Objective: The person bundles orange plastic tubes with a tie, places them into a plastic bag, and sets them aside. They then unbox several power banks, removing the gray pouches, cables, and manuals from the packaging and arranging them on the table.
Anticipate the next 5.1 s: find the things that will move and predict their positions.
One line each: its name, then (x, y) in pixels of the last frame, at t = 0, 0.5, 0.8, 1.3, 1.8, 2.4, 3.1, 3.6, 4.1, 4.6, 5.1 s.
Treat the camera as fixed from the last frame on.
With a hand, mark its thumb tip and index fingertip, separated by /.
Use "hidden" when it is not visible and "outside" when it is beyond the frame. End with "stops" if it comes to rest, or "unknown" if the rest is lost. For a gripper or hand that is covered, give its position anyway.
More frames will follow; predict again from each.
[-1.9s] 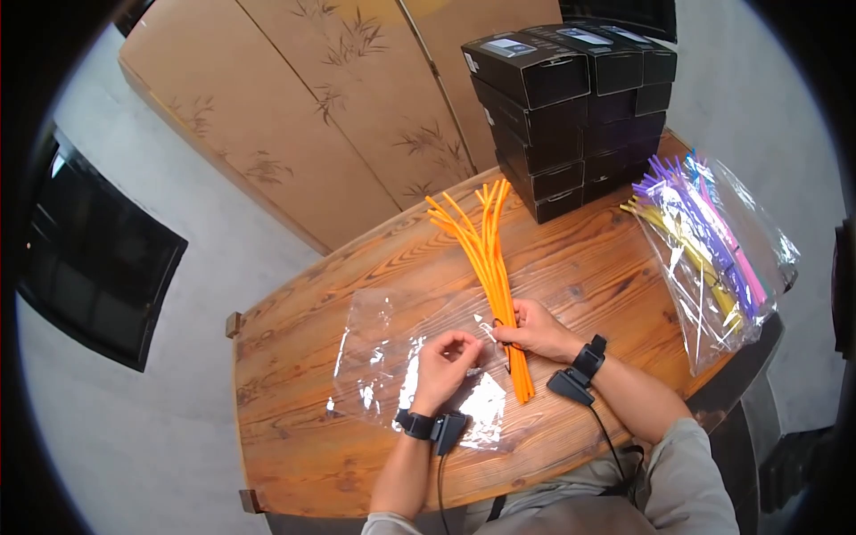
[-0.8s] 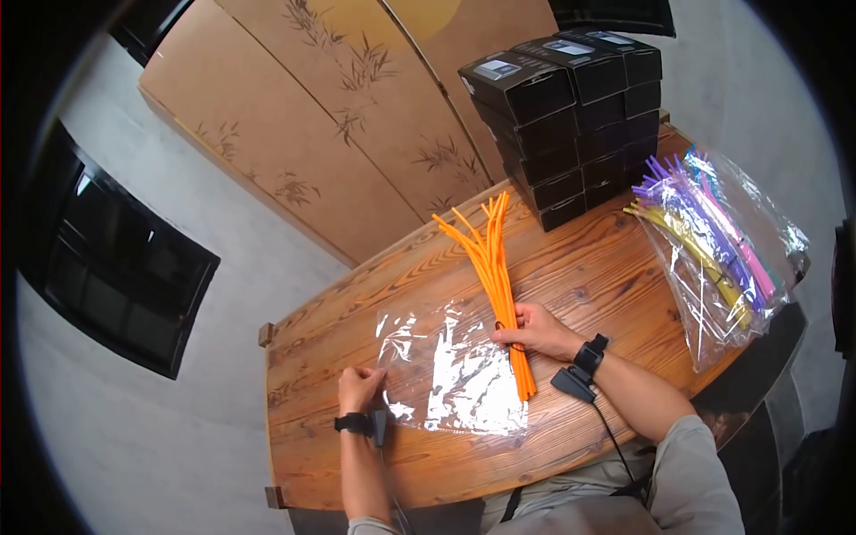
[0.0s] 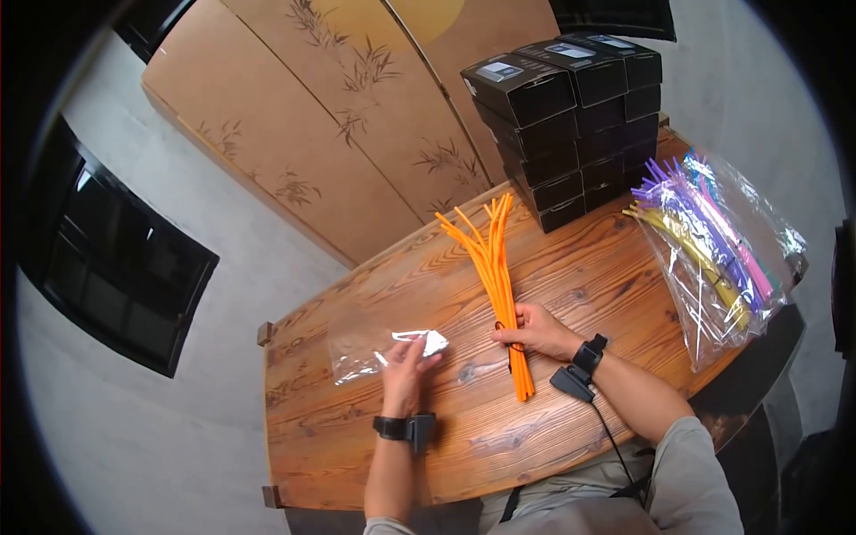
bundle of orange tubes: (503, 302) (503, 302) (500, 304) (502, 301) (502, 301) (502, 298) (503, 294) (518, 279) (521, 270) (497, 286) (496, 286)
clear plastic bag: (399, 328) (437, 308) (439, 308) (437, 302) (429, 305) (430, 305) (434, 302) (450, 292) (443, 288) (428, 292) (430, 304)
left hand: (419, 339)/(422, 335) (467, 339)/(473, 347) (464, 338)/(468, 344) (448, 339)/(453, 339) (440, 338)/(446, 341) (433, 339)/(440, 337) (445, 341)/(453, 349) (401, 340)/(415, 340) (390, 338)/(395, 334) (412, 336)/(416, 334) (462, 355)/(472, 350)
right hand: (495, 335)/(498, 329) (495, 336)/(495, 329) (496, 341)/(493, 331) (495, 337)/(494, 323) (495, 331)/(497, 322) (496, 328)/(491, 316) (498, 325)/(491, 316) (510, 303)/(509, 299) (514, 293)/(510, 283) (503, 318)/(493, 313) (501, 315)/(491, 308)

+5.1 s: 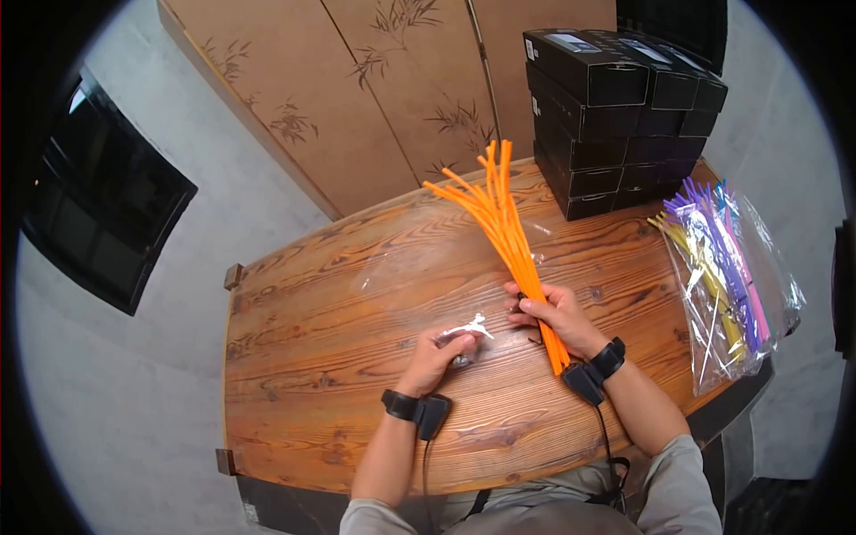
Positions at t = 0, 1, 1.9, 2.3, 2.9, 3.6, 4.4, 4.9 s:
bundle of orange tubes: (522, 266) (534, 261) (546, 259) (540, 257) (525, 266) (538, 261) (534, 265) (533, 269)
clear plastic bag: (441, 273) (421, 268) (473, 280) (452, 270) (434, 263) (443, 266) stops
left hand: (469, 337)/(479, 332) (389, 304)/(385, 283) (405, 304)/(426, 295) (390, 301)/(396, 296) (415, 304)/(426, 296) (485, 346)/(498, 341) (485, 343)/(476, 318) (486, 343)/(480, 324)
right hand: (523, 300)/(509, 289) (530, 293)/(519, 291) (537, 286)/(531, 288) (534, 286)/(523, 283) (525, 300)/(512, 294) (530, 288)/(519, 286) (528, 291)/(521, 292) (528, 292)/(518, 295)

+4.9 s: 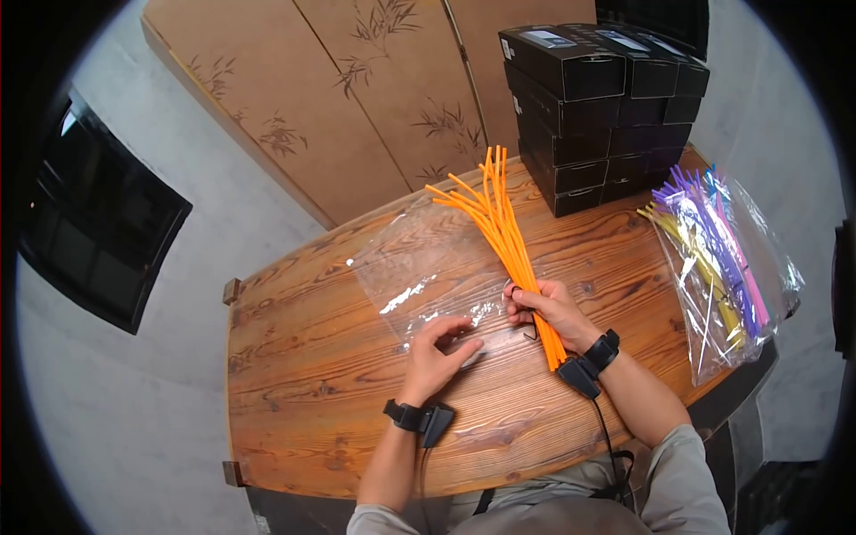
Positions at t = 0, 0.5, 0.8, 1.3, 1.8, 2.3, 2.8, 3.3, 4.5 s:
bundle of orange tubes: (520, 267) (521, 266) (521, 266) (521, 262) (523, 260) (527, 257) (548, 257) (558, 293) (533, 286)
clear plastic bag: (433, 274) (432, 273) (433, 273) (429, 273) (426, 275) (424, 277) (412, 275) (414, 277) (411, 330)
left hand: (477, 344)/(471, 326) (478, 345)/(474, 327) (483, 350)/(475, 326) (460, 330)/(460, 330) (457, 328)/(457, 323) (454, 327)/(451, 332) (438, 316)/(442, 319) (442, 317)/(447, 322) (463, 332)/(462, 326)
right hand: (516, 292)/(507, 295) (516, 292)/(507, 294) (517, 292)/(506, 294) (518, 291)/(508, 291) (519, 291)/(508, 290) (520, 290)/(508, 287) (534, 278)/(524, 280) (511, 299)/(508, 279) (532, 278)/(528, 274)

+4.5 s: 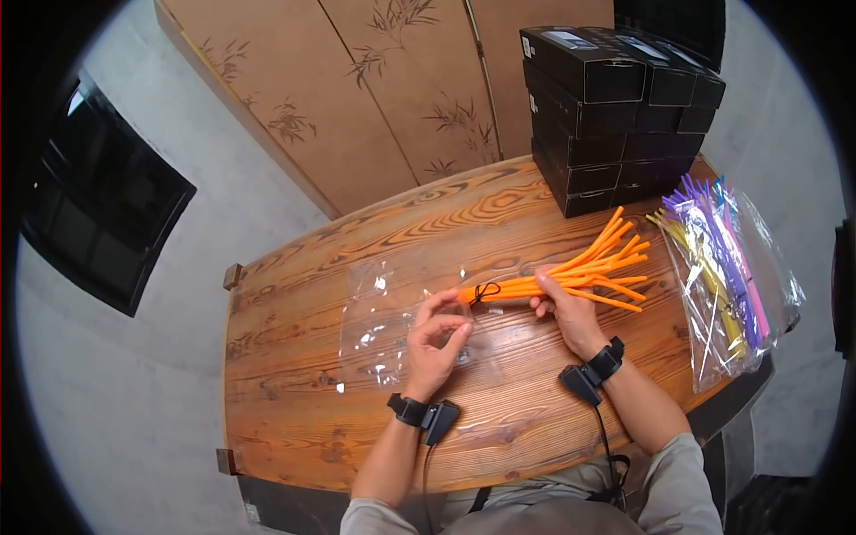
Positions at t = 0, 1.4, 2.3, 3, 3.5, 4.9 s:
bundle of orange tubes: (542, 285) (465, 290) (450, 307) (450, 301) (465, 293) (529, 290)
clear plastic bag: (417, 324) (426, 316) (436, 316) (437, 308) (443, 288) (518, 301)
left hand: (471, 328)/(469, 322) (475, 332)/(476, 319) (493, 344)/(495, 331) (374, 313)/(336, 302) (366, 303)/(355, 289) (436, 324)/(408, 279)
right hand: (542, 276)/(537, 273) (545, 270)/(534, 285) (508, 310)/(500, 314) (529, 294)/(526, 273) (555, 272)/(565, 244) (540, 293)/(527, 255)

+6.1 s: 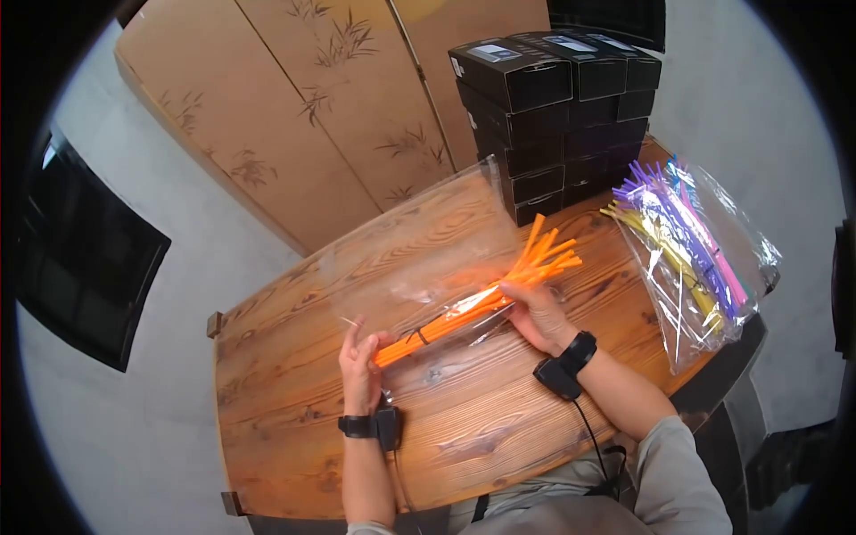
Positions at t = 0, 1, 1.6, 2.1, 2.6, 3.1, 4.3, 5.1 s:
bundle of orange tubes: (471, 309) (469, 299) (500, 297) (501, 295) (592, 238) (756, 191) (714, 216) (705, 221)
clear plastic bag: (435, 274) (422, 276) (458, 282) (468, 279) (543, 221) (739, 203) (717, 224) (714, 224)
left hand: (375, 337)/(363, 317) (388, 346)/(384, 325) (414, 382)/(400, 317) (432, 366)/(435, 355) (441, 376)/(444, 341) (443, 366)/(446, 341) (442, 361)/(445, 340) (440, 360)/(445, 339)
right hand: (505, 286)/(501, 264) (504, 289)/(497, 257) (505, 280)/(500, 273) (501, 282)/(493, 280) (578, 238)/(568, 229) (755, 222)/(753, 209) (728, 244)/(727, 226) (727, 202)/(726, 180)

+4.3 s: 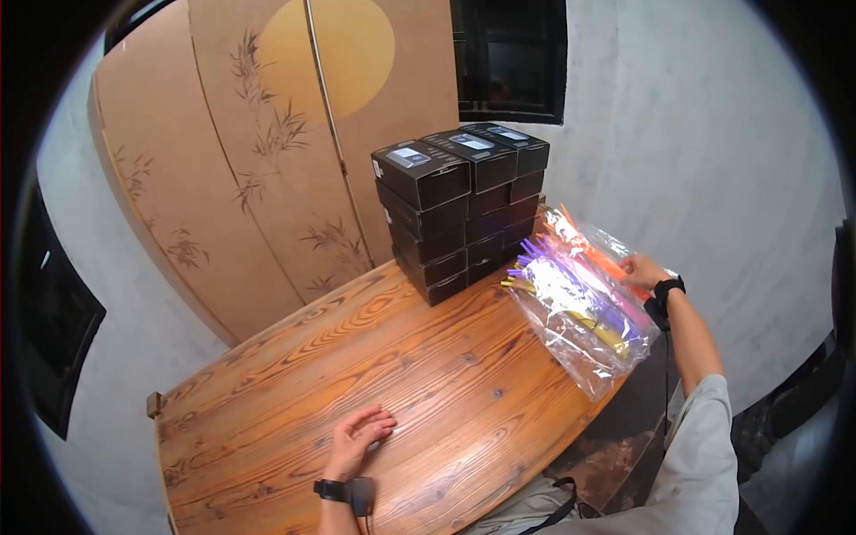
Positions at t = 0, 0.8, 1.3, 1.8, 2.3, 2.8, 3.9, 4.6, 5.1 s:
left hand: (380, 424)/(380, 407) (378, 424)/(379, 407) (376, 424)/(378, 408) (366, 419)/(369, 405) (358, 410)/(359, 403) stops
right hand: (620, 283)/(619, 268) (609, 249)/(608, 231) (499, 310)/(490, 297) (443, 334)/(434, 334) (442, 338)/(434, 336) (443, 337)/(435, 335) (441, 335)/(434, 333) (442, 338)/(435, 336) (448, 331)/(439, 331)

